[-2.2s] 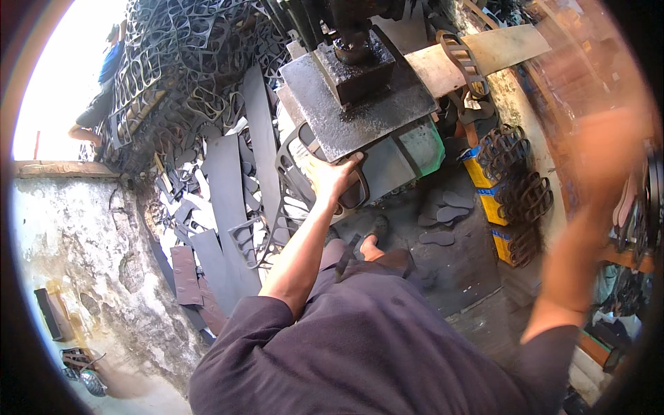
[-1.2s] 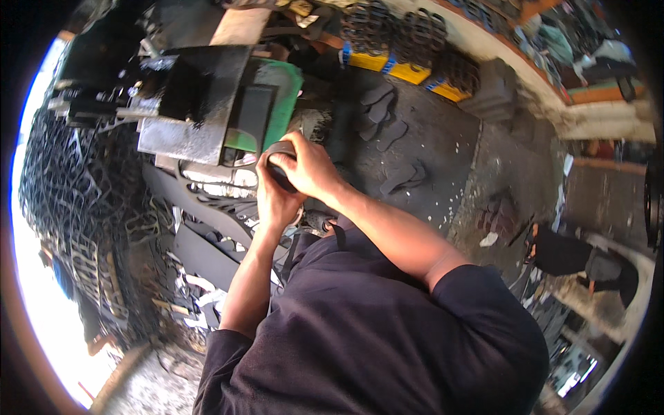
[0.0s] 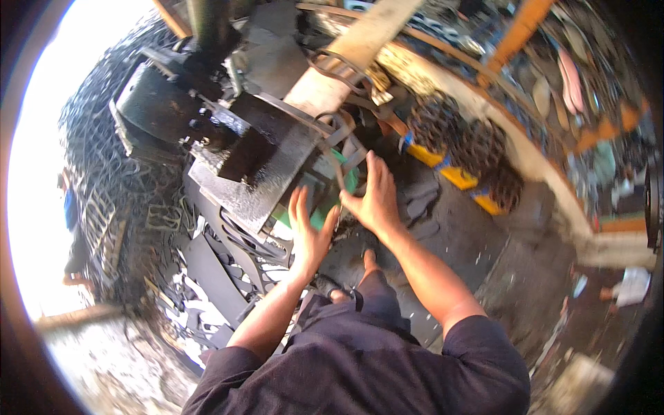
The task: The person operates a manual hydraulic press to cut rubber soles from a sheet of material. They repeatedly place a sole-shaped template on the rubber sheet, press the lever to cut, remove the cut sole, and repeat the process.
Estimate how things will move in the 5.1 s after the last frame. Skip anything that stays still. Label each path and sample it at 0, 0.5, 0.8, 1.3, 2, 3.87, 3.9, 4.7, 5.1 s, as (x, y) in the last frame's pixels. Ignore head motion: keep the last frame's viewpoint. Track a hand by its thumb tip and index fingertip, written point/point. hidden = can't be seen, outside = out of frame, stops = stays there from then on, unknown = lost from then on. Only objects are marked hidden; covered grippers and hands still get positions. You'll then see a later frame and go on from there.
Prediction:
sole-shaped metal cutting die: (340, 156) (316, 104) stops
sole-shaped metal cutting die: (342, 71) (340, 78) (349, 159) (316, 226) (328, 228) hidden hidden hidden (266, 258)
rubber sheet with many sole cutouts: (254, 241) (275, 242) (294, 261) (272, 273) (276, 271) (209, 250) (207, 249) (228, 249) (241, 294)
left hand: (335, 214)/(303, 189) (316, 255)/(302, 236) (336, 286)/(327, 264) (304, 226)/(293, 214) (310, 220)/(302, 209) (572, 53)/(549, 22) (572, 53)/(549, 22) (294, 240)/(280, 241) (283, 254)/(254, 252)
right hand: (344, 194)/(373, 152) (347, 90)/(354, 83) (353, 208)/(364, 192) (329, 259)/(340, 236) (348, 273)/(360, 247) (515, 53)/(554, 44) (515, 53)/(554, 44) unknown

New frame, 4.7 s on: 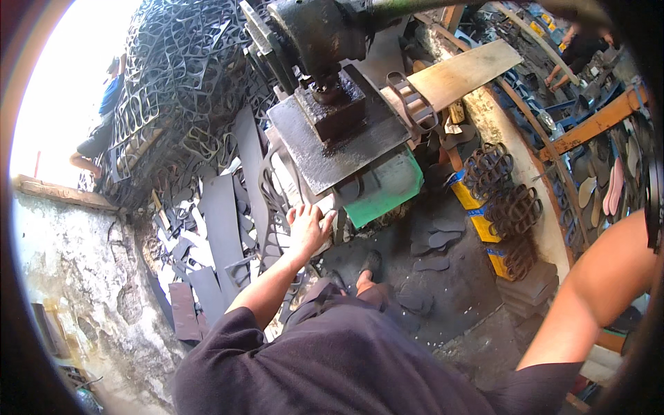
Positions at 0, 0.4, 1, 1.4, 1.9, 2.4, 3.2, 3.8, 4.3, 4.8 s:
sole-shaped metal cutting die: hidden (306, 220) (218, 322) outside (233, 390) (241, 241) (433, 104) (428, 92) hidden hidden
rubber sheet with many sole cutouts: (282, 197) (269, 245) (201, 325) (195, 388) (27, 214) hidden hidden hidden hidden hidden
cut black rubber sole: hidden hidden (196, 335) outside (233, 385) (221, 245) hidden hidden hidden hidden
left hand: (334, 217)/(319, 213) (318, 225)/(288, 212) (175, 341)/(192, 303) outside (222, 398)/(228, 381) (223, 253)/(225, 238) (259, 237)/(241, 232) (298, 362)/(277, 369) (292, 348)/(276, 353) (292, 382)/(291, 386)

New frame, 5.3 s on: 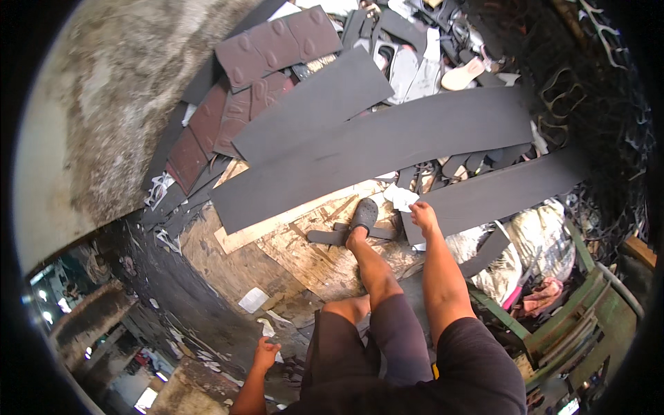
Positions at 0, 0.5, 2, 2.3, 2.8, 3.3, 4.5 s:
long wide dark rubber sheet: (368, 147) (391, 146) outside outside outside (515, 382) (540, 347)
left hand: (277, 345)/(265, 337) (243, 335)/(239, 331) (346, 296)/(384, 261) (473, 339)/(482, 318) (480, 198)/(497, 194) (501, 129)/(486, 121) (465, 300)/(466, 282)
right hand: (408, 204)/(411, 204) (408, 154)/(414, 168) outside outside outside outside (542, 363)/(539, 362)

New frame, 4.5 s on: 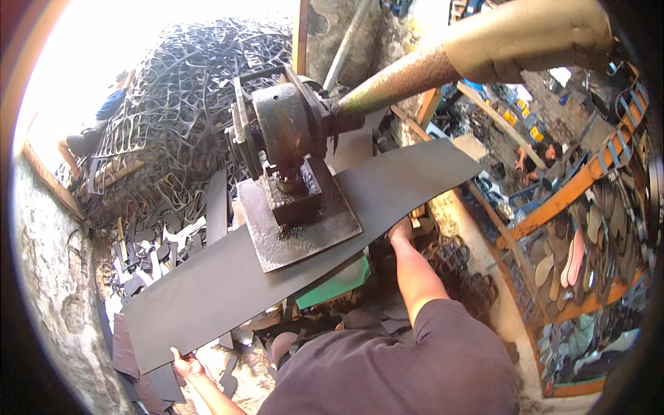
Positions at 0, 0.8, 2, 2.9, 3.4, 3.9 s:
sole-shaped metal cutting die: hidden (406, 249) (257, 275) (275, 271) stops
sole-shaped metal cutting die: hidden (428, 238) (377, 209) stops
long wide dark rubber sheet: (306, 254) (368, 212) (332, 251) stops
left hand: (169, 347)/(174, 341) (269, 288)/(264, 284) (255, 280)/(260, 278) (265, 271)/(256, 253) stops
right hand: (387, 214)/(393, 215) (431, 262)/(434, 261) (261, 315)/(275, 298) (291, 318)/(306, 287) (293, 314)/(306, 286) (296, 313)/(310, 284)

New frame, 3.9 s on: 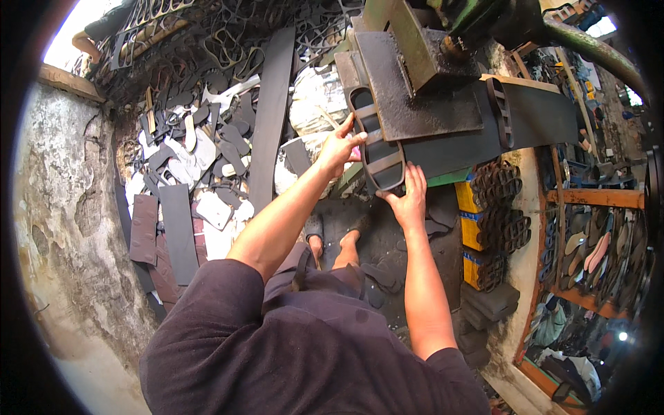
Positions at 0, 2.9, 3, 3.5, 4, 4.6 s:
sole-shaped metal cutting die: (376, 140) (338, 141) (338, 140) (450, 135) (494, 108) (494, 108)
sole-shaped metal cutting die: (500, 112) (500, 112) (500, 112) (500, 112) (521, 124) (507, 111)
long wide dark rubber sheet: (467, 140) (498, 129) (498, 129) (498, 129) (482, 136) (455, 145)
left hand: (366, 137)/(351, 115) (350, 124)/(327, 124) (337, 123)/(318, 120) (459, 143)/(417, 109) (372, 150)/(367, 141) (317, 164)/(308, 156)
right hand: (383, 193)/(408, 165) (566, 113)/(574, 107) (497, 159)/(503, 143) (413, 182)/(471, 159) (504, 129)/(513, 132) (521, 150)/(519, 152)

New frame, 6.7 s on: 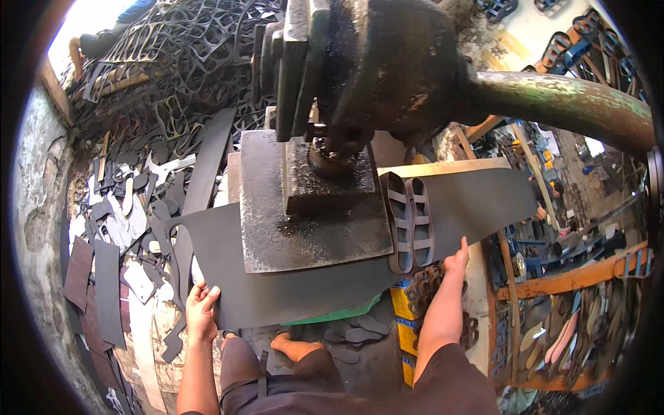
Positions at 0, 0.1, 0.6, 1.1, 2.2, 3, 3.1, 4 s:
sole-shaped metal cutting die: (420, 222) (420, 222) (420, 222) (420, 222) (205, 272) (223, 267) (224, 268) (228, 268)
long wide dark rubber sheet: (358, 272) (346, 264) (355, 255) (359, 257) (330, 274) (304, 280) (305, 281) (310, 280)
left hand: (215, 292)/(209, 280) (209, 276)/(202, 263) (212, 254)/(207, 241) (207, 249)/(200, 233) (216, 251)/(222, 246) (220, 260)/(219, 242) stops
right hand: (467, 229)/(461, 226) (466, 227)/(460, 216) (439, 208)/(434, 199) (432, 220)/(427, 211) (232, 322)/(247, 311) (256, 324)/(267, 301) stops

